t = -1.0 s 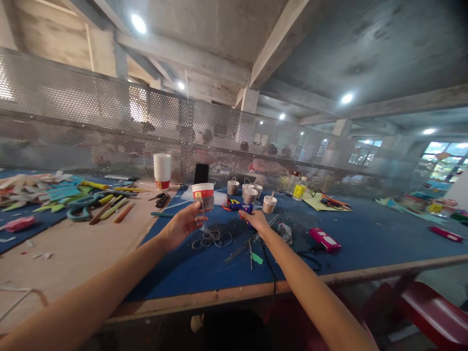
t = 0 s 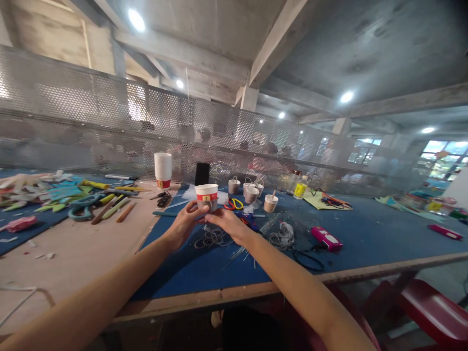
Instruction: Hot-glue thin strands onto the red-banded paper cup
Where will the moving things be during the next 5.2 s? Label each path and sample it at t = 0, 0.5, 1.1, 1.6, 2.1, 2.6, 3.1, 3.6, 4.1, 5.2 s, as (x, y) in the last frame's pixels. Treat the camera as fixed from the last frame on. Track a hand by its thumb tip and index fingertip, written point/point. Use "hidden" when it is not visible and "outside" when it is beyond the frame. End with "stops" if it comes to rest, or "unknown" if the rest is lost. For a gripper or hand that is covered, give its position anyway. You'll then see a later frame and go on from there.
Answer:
red-banded paper cup wrapped with twine: (207, 198) (209, 200) (211, 201) (210, 200) (209, 199) (213, 201) (214, 202) (215, 202) (215, 203) (211, 204)
left hand: (210, 207)/(207, 203) (212, 208)/(211, 205) (213, 208)/(213, 206) (212, 207)/(211, 206) (210, 206)/(209, 206) (212, 208)/(213, 205) (213, 209)/(215, 205) (214, 211)/(216, 207) (215, 211)/(218, 208) (221, 214)/(218, 206)
right hand: (204, 215)/(205, 217) (225, 201)/(225, 206) (227, 200)/(228, 207) (227, 202)/(226, 208) (228, 202)/(226, 208) (230, 201)/(228, 207) (229, 202)/(229, 208) (228, 204)/(229, 209) (227, 205)/(228, 209) (221, 208)/(223, 213)

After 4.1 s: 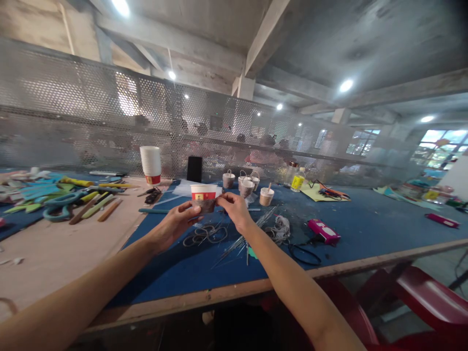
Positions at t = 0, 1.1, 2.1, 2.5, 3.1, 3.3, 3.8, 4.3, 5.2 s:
red-banded paper cup wrapped with twine: (203, 198) (199, 199) (201, 200) (201, 200) (201, 199) (201, 199) (203, 199) (202, 200) (192, 195)
left hand: (203, 207)/(207, 203) (209, 209)/(208, 202) (205, 207)/(208, 202) (204, 206)/(205, 202) (202, 204)/(206, 202) (202, 204)/(205, 202) (203, 206)/(206, 203) (203, 206)/(205, 202) (195, 199)/(195, 200)
right hand: (217, 199)/(218, 204) (210, 203)/(212, 208) (214, 200)/(215, 205) (214, 200)/(215, 205) (212, 201)/(213, 206) (212, 201)/(214, 206) (214, 200)/(217, 206) (213, 201)/(215, 206) (207, 205)/(210, 212)

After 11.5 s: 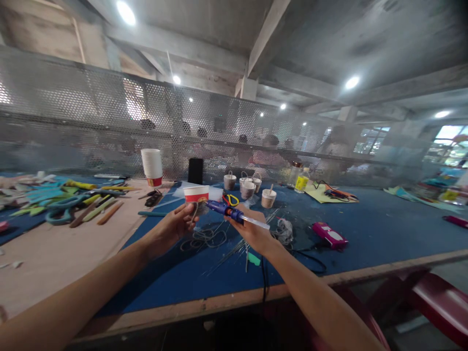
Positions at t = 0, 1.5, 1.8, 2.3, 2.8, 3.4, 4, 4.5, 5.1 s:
blue hot glue gun: (230, 212) (233, 211) (233, 211) (232, 211) (234, 210) (243, 198) (240, 208) (230, 212) hidden
right hand: (228, 218)/(233, 217) (230, 216)/(235, 216) (230, 216)/(235, 216) (231, 216)/(235, 216) (231, 216)/(235, 216) (236, 204)/(241, 207) (239, 213)/(247, 216) (229, 211)/(232, 211) (213, 202)/(216, 206)

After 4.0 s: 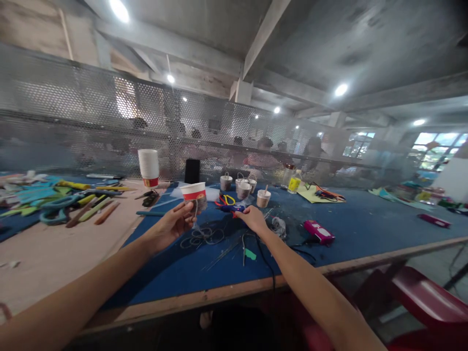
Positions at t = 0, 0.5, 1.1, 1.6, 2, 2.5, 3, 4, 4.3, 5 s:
red-banded paper cup wrapped with twine: (195, 197) (195, 197) (194, 198) (198, 200) (199, 200) (200, 201) (203, 203) (207, 202) (202, 204) (203, 206)
blue hot glue gun: (237, 208) (227, 211) hidden hidden hidden hidden hidden hidden hidden hidden
left hand: (196, 206)/(195, 203) (197, 207)/(195, 201) (196, 206)/(195, 200) (199, 207)/(201, 201) (199, 207)/(202, 202) (199, 208)/(204, 203) (200, 211)/(206, 206) (204, 209)/(205, 206) (209, 215)/(202, 208) (210, 216)/(201, 210)
right hand: (236, 212)/(243, 215) (227, 210)/(229, 210) (212, 201)/(214, 206) (216, 199)/(217, 204) (217, 200)/(218, 204) (217, 202)/(219, 206) (216, 203)/(219, 208) (217, 205)/(219, 210) (213, 207)/(216, 212) (214, 209)/(217, 214)

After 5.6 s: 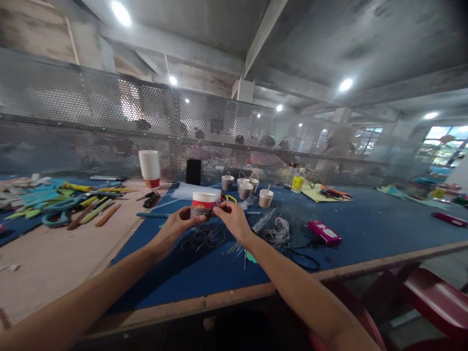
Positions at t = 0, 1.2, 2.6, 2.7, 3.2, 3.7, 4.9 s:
left hand: (207, 215)/(205, 211) (206, 216)/(209, 210) (207, 216)/(205, 212) (207, 216)/(206, 211) (206, 214)/(208, 210) (207, 215)/(207, 211) (204, 215)/(193, 208)
right hand: (213, 208)/(216, 212) (215, 208)/(217, 212) (213, 208)/(216, 213) (213, 208)/(216, 213) (214, 207)/(217, 213) (212, 208)/(216, 213) (202, 219)/(204, 225)

